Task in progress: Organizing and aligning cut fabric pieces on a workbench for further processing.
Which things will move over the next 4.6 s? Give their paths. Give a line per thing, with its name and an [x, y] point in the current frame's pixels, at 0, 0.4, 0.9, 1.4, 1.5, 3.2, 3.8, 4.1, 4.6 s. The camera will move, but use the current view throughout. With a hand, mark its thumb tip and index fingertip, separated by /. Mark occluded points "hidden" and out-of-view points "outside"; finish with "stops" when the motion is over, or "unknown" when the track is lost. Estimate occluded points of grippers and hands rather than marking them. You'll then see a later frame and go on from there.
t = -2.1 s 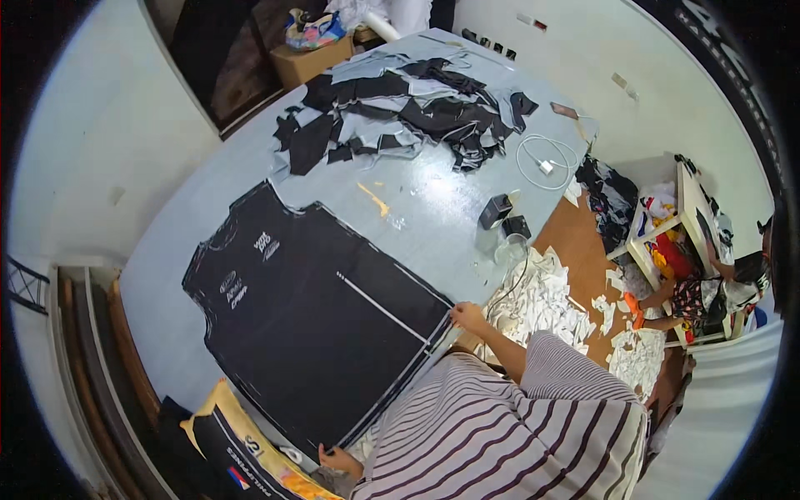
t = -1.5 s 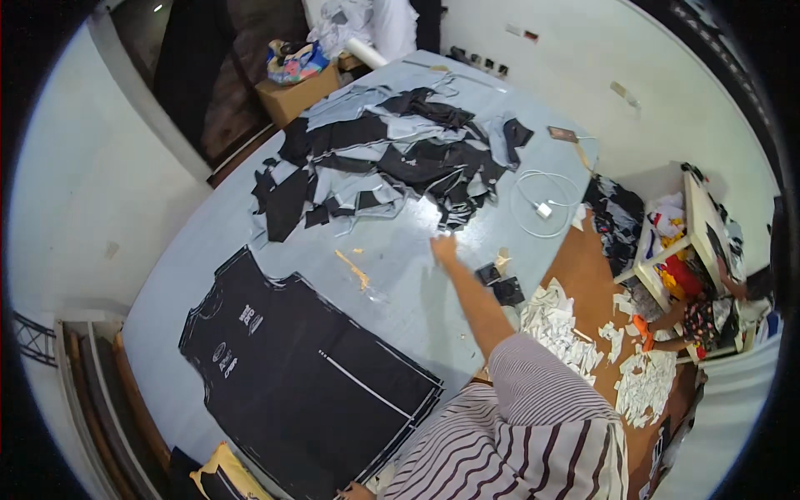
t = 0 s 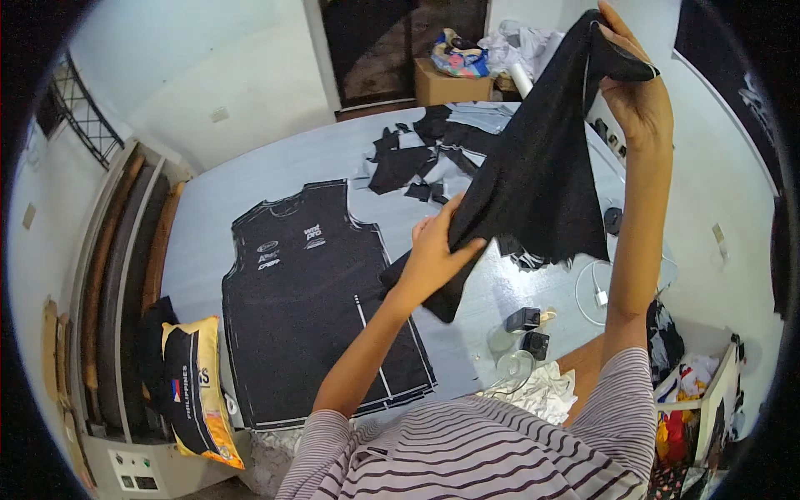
plain black shirt panel with gray reverse: [538, 175] [494, 151] [474, 143] [341, 147] [317, 153] [224, 228] [309, 233] [281, 271] [328, 357]
left hand: [483, 241]/[466, 202] [466, 233]/[417, 184] [395, 135]/[400, 134] [243, 20]/[254, 23] [217, 11]/[227, 19] [64, 194]/[62, 192] [129, 188]/[144, 174] [111, 210]/[116, 206] [239, 377]/[238, 372]
right hand: [637, 48]/[613, 12] [595, 38]/[546, 1] [615, 34]/[574, 8] [465, 118]/[455, 87] [432, 131]/[421, 97] [341, 147]/[343, 133] [283, 275]/[281, 243] [348, 301]/[349, 295] [398, 352]/[394, 351]

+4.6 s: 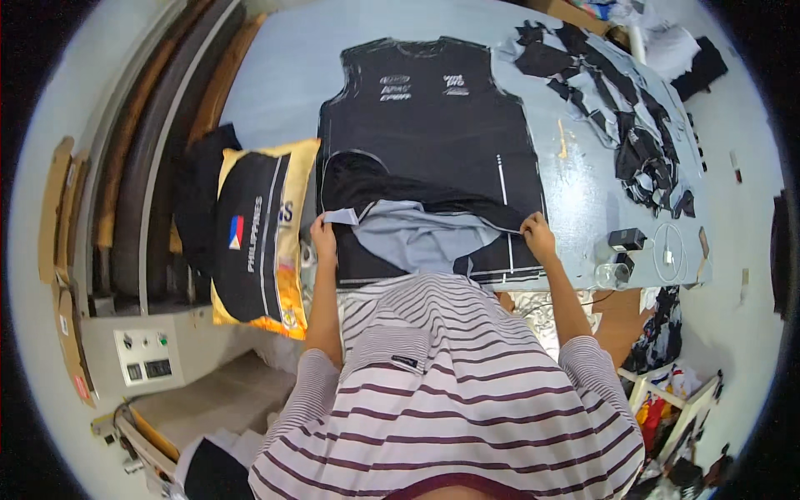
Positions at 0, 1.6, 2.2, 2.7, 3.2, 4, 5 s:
plain black shirt panel with gray reverse: [419, 219] outside [442, 78] [432, 123] [436, 162] [443, 174] [465, 155]

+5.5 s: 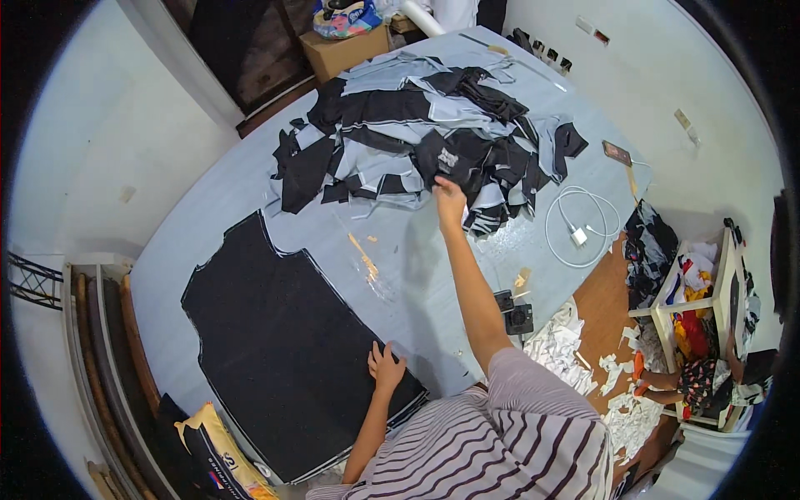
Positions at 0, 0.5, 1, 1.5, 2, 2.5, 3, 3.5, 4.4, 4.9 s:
black shirt panel with white logos: [450, 160] [410, 276] [403, 273] [379, 257] [397, 305] [394, 309] [390, 313] [387, 318] [392, 322] [382, 334]
left hand: [404, 359]/[388, 344] [411, 295]/[368, 276] [342, 303]/[341, 296] [285, 299]/[299, 296] [342, 361]/[355, 350] [385, 379]/[389, 383] [367, 382]/[377, 374] [368, 390]/[371, 385] [376, 375]/[387, 371] [363, 396]/[372, 396]
right hand: [433, 188]/[437, 181] [430, 195]/[436, 194] [459, 182]/[477, 198] [434, 155]/[437, 150] [418, 316]/[431, 305] [393, 368]/[394, 362] [413, 364]/[408, 357] [420, 356]/[414, 352] [409, 350]/[409, 346] [393, 397]/[394, 392]

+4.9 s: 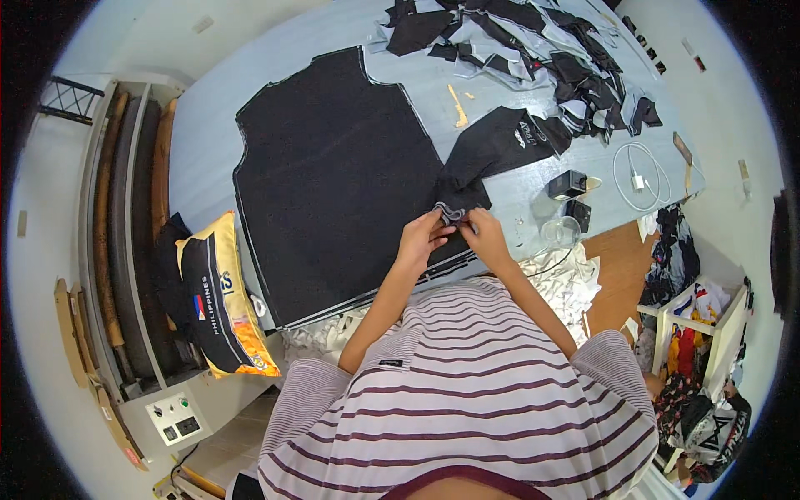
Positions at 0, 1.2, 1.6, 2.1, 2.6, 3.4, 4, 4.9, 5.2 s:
black shirt panel with white logos: [481, 152] [427, 249] [373, 330] [368, 295] [314, 131] [286, 82] [314, 122] [328, 172] [331, 179]
left hand: [436, 211]/[443, 215] [253, 268]/[273, 266] [256, 341]/[271, 336] [307, 367]/[315, 351] [155, 134]/[153, 128] [184, 188]/[185, 186] [267, 233]/[268, 224] [285, 304]/[283, 292] [290, 313]/[287, 301]
right hand: [462, 227]/[465, 222] [515, 373]/[553, 308] [533, 459]/[559, 443] [573, 301]/[599, 261] outside [395, 32]/[385, 28] [436, 149]/[425, 143] [468, 224]/[459, 217] [473, 239]/[464, 232]

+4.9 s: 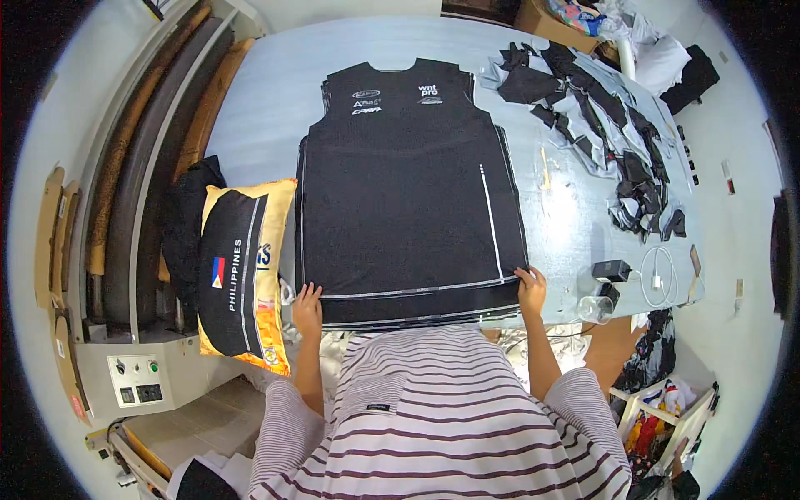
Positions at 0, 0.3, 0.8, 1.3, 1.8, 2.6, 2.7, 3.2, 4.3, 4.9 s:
black shirt panel with white logos: [402, 181] [404, 189] [404, 203] [409, 204] [410, 196] stops
plain black shirt panel with gray reverse: hidden hidden hidden hidden [640, 197] [640, 197] [640, 197] [645, 203] [715, 174] [765, 282]
left hand: [315, 300]/[318, 287] [319, 311]/[320, 298] [316, 320]/[318, 306] [339, 302]/[340, 283] [476, 287]/[461, 251] [513, 270]/[516, 237] [530, 267]/[536, 237] [541, 263]/[544, 238] [657, 183]/[669, 113] [735, 197]/[730, 114]
right hand: [525, 279]/[520, 270] [525, 294]/[521, 285] [526, 300]/[521, 292] [525, 291]/[525, 281] [534, 264]/[535, 263] [659, 304]/[662, 301] [647, 261]/[645, 253] [636, 205]/[635, 199] unknown

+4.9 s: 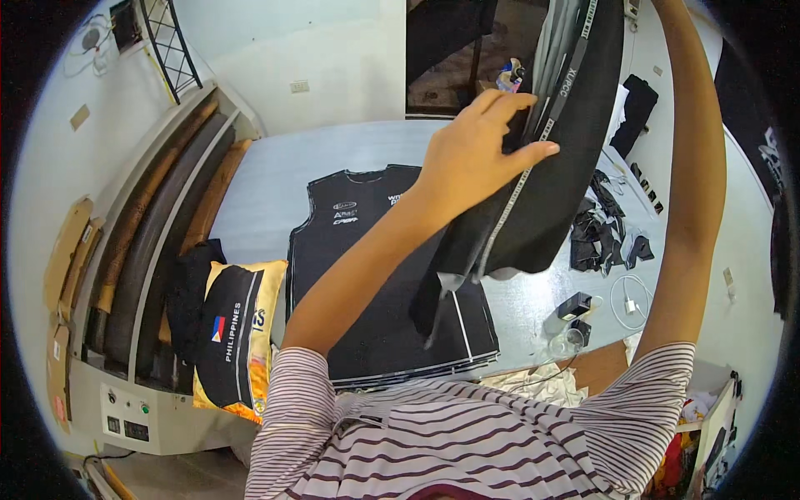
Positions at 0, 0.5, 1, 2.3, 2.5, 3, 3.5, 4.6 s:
plain black shirt panel with gray reverse: [531, 162] [508, 148] [411, 206] [381, 254] [393, 293] [421, 310] [419, 307] [355, 91]
left hand: [551, 153]/[529, 107] [460, 146]/[451, 143] [362, 41]/[365, 31] [286, 280]/[289, 273] [335, 288]/[333, 279] [392, 338]/[390, 330] [392, 333]/[389, 324] [242, 17]/[242, 20]

